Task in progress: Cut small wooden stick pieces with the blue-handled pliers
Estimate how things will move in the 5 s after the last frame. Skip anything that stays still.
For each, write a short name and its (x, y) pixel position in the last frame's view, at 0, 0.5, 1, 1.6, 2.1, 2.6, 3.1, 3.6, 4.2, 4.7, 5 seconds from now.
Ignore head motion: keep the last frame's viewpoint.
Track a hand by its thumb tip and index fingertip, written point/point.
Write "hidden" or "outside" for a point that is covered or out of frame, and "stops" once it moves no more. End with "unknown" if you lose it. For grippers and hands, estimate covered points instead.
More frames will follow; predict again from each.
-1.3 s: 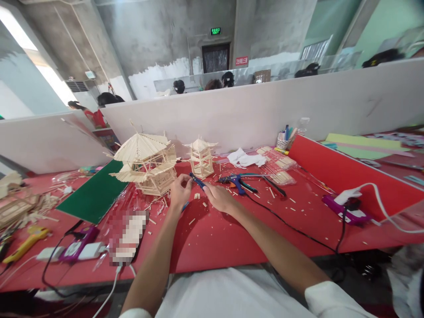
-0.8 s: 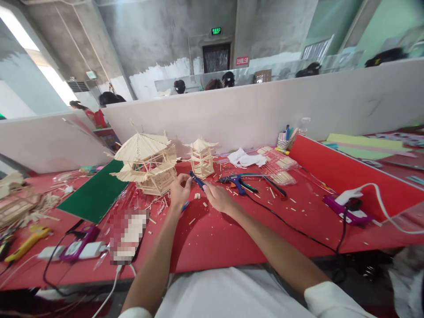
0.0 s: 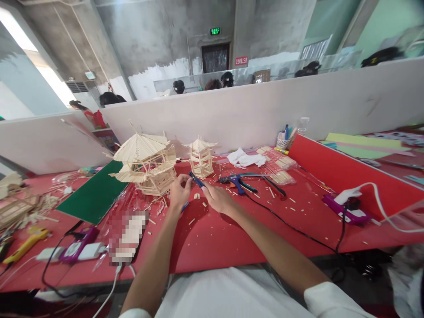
blue-handled pliers: (203, 187) (215, 195) (223, 209) stops
small wooden stick piece: (190, 178) (191, 178) (196, 182) (203, 184) stops
left hand: (191, 179)/(192, 180) (190, 177)/(193, 176) (197, 180)/(194, 180) (203, 184)/(202, 185) (202, 186)/(201, 190) (203, 186)/(202, 187) (202, 187)/(202, 189) (203, 186)/(205, 184) (205, 186)/(204, 185) (205, 185)/(203, 187) (204, 187)/(203, 191)
right hand: (203, 188)/(201, 186) (210, 192)/(216, 186) (216, 202)/(221, 190) (202, 188)/(202, 192) (200, 192)/(201, 194) (202, 189)/(202, 192) (202, 192)/(202, 195) (203, 186)/(207, 184) (203, 187)/(206, 183) (204, 188)/(203, 183) (203, 192)/(202, 186)

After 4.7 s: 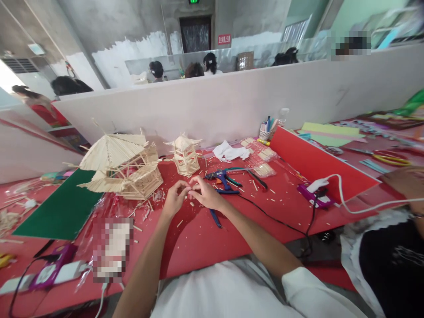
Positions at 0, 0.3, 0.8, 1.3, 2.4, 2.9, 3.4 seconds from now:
left hand: (191, 188)/(190, 190) (190, 190)/(189, 194) (168, 184)/(168, 181) (147, 202)/(150, 199) (168, 196)/(173, 195) (154, 199)/(160, 184) unknown
right hand: (190, 192)/(189, 186) (189, 196)/(188, 190) (198, 179)/(201, 179) (197, 190)/(194, 192) (194, 195)/(191, 199) stops

